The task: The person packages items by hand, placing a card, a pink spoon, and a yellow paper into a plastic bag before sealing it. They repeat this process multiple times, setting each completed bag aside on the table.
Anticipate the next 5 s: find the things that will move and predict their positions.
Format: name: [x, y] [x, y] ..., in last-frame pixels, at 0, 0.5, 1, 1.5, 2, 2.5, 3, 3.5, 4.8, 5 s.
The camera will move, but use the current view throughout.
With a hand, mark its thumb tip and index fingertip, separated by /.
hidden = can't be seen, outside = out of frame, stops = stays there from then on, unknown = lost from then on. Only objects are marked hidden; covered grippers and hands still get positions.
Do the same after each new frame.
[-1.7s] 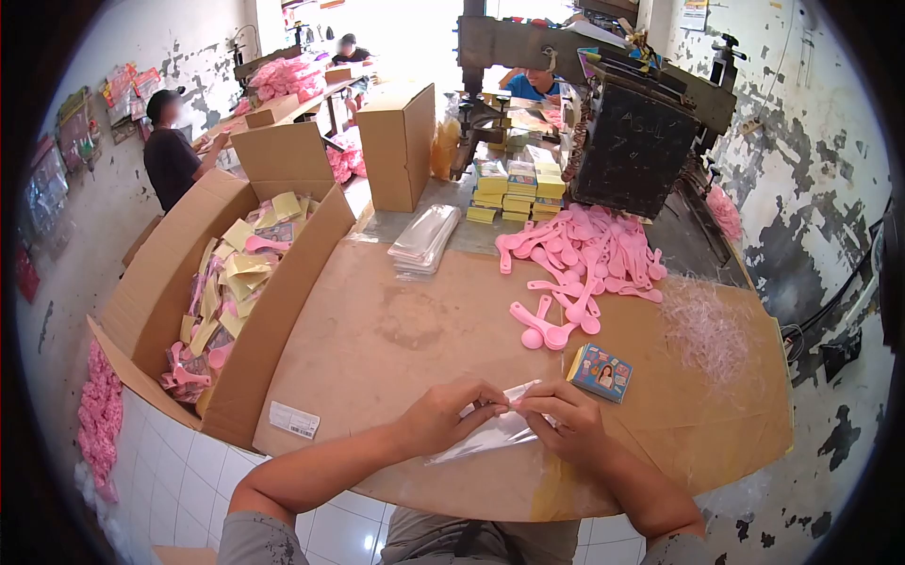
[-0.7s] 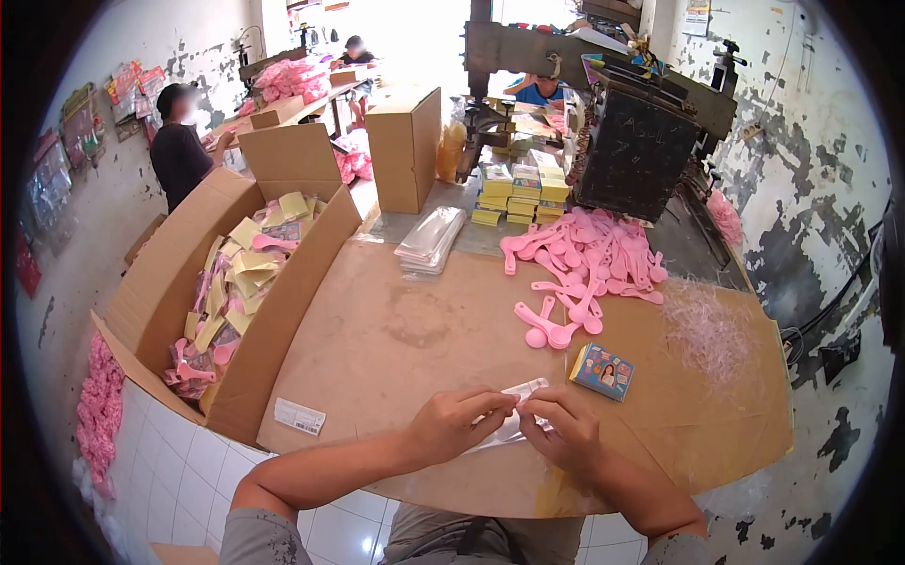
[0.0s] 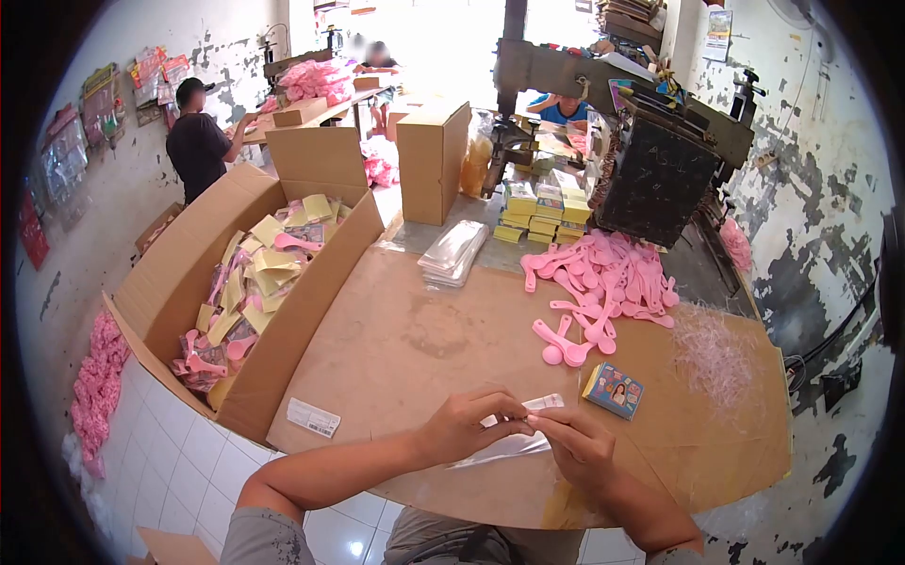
small green wrapper: hidden [531, 418] [533, 427] [535, 420] [528, 425] [732, 473] hidden hidden hidden hidden
blue printed card with yellow back: [615, 390] [615, 390] [615, 390] [615, 390] [615, 390] [615, 390] [615, 390] [615, 390] [547, 437] [548, 443]
clear plastic bag: [506, 439] [506, 439] [506, 439] [506, 439] [506, 439] [506, 439] [506, 439] [506, 439] [513, 423] [503, 408]
left hand: [522, 427]/[525, 413] [523, 425]/[529, 407] [521, 431]/[524, 421] [523, 432]/[530, 418] [517, 428]/[521, 416] [519, 424]/[529, 400] [518, 414]/[524, 390] [518, 421]/[524, 399] [509, 409]/[508, 401] [503, 380]/[499, 372]
right hand: [542, 430]/[532, 415] [545, 422]/[544, 411] [535, 437]/[541, 424] [543, 425]/[547, 417] [533, 436]/[534, 420] [727, 477]/[736, 470] [723, 534]/[725, 531] [699, 522]/[698, 519] [568, 438]/[560, 426] [564, 437]/[554, 422]

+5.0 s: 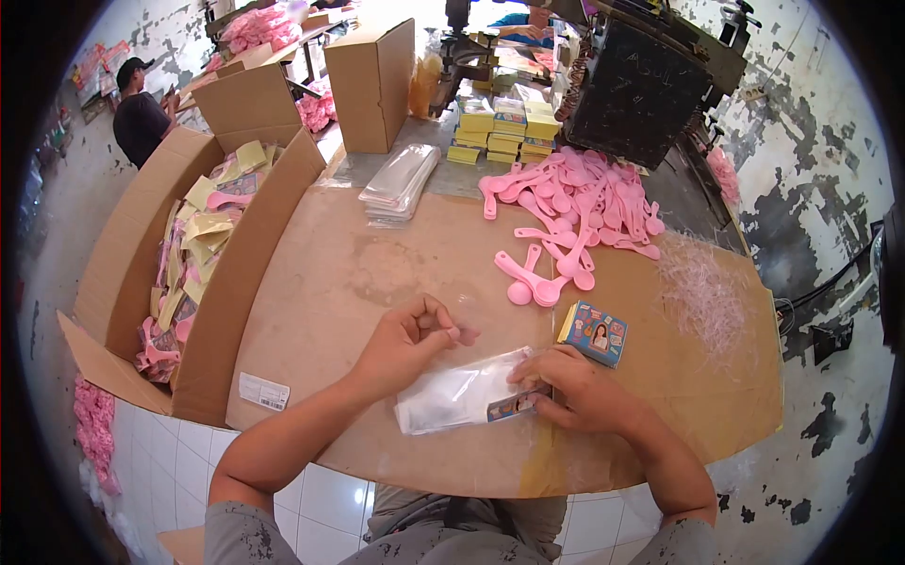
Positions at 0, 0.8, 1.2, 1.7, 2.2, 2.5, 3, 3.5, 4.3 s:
blue printed card with yellow back: [518, 404] [512, 347] [503, 353] [462, 366] [461, 360] [465, 347] [470, 346] [458, 368] [451, 390]
clear plastic bag: [455, 373] [472, 377] [476, 376] [453, 373] [454, 367] [456, 360] [462, 355] [452, 368] [455, 377]
pink plastic spoon: hidden hidden hidden hidden hidden [515, 266] [527, 284] [509, 300] [447, 386]
left hand: [457, 333]/[452, 323] [477, 365]/[482, 321] [479, 370]/[486, 325] [467, 349]/[474, 311] [468, 341]/[474, 310] [478, 328]/[487, 296] [481, 331]/[488, 297] [478, 327]/[490, 299] [480, 339]/[486, 290]
right hand: [537, 397]/[524, 381] [521, 337]/[525, 305] [512, 344]/[522, 315] [529, 275]/[524, 257] [523, 278]/[517, 261] [511, 271]/[519, 255] [542, 266]/[550, 220] [524, 286]/[531, 239] [511, 340]/[497, 326]

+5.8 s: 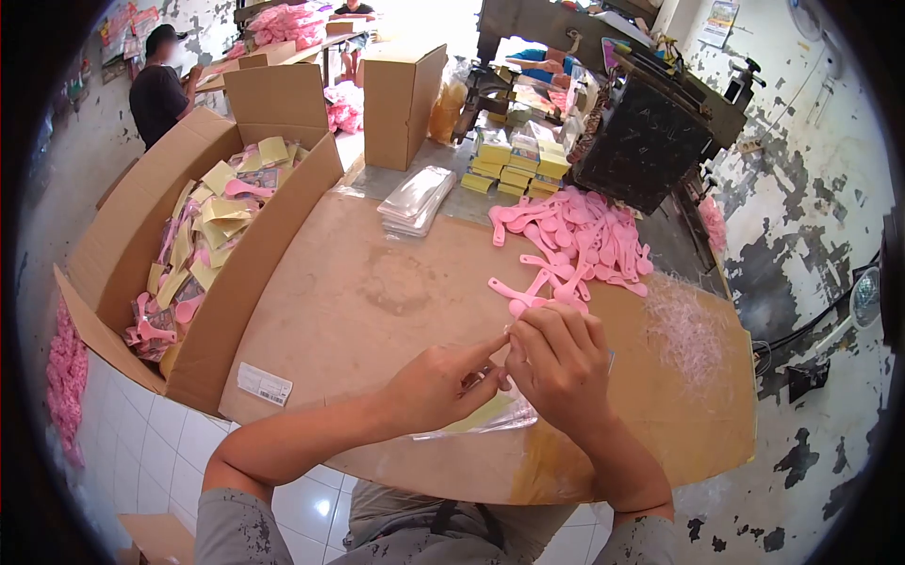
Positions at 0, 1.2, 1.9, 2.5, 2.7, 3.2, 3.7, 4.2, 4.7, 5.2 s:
blue printed card with yellow back: [485, 411] [502, 373] [510, 378] [508, 362] [508, 358] hidden hidden hidden hidden hidden
clear plastic bag: [489, 401] [502, 371] [510, 377] [508, 362] [507, 358] hidden hidden hidden hidden hidden
blue printed card with yellow back: [614, 354] [614, 354] [614, 354] [614, 354] [604, 356] [587, 360] [573, 357] [554, 347] [533, 374] [483, 377]
clear plastic bag: [476, 410] [476, 410] [476, 410] [476, 410] [476, 410] [476, 410] [483, 402] [481, 366] [498, 395] [477, 382]
left hand: [496, 380]/[515, 326] [489, 332]/[503, 327] [490, 349]/[505, 341] [492, 335]/[501, 312] [489, 360]/[498, 332] [490, 370]/[493, 348] [486, 373]/[487, 365] [484, 338]/[487, 314] [503, 381]/[517, 344] [492, 356]/[503, 333]
right hand: [518, 342]/[522, 327] [527, 352]/[520, 330] [542, 352]/[532, 346] [528, 360]/[524, 326] [544, 354]/[537, 319] [600, 353]/[599, 339] [591, 355]/[585, 350] [559, 344]/[557, 327] [537, 359]/[535, 343] [534, 317]/[529, 305]

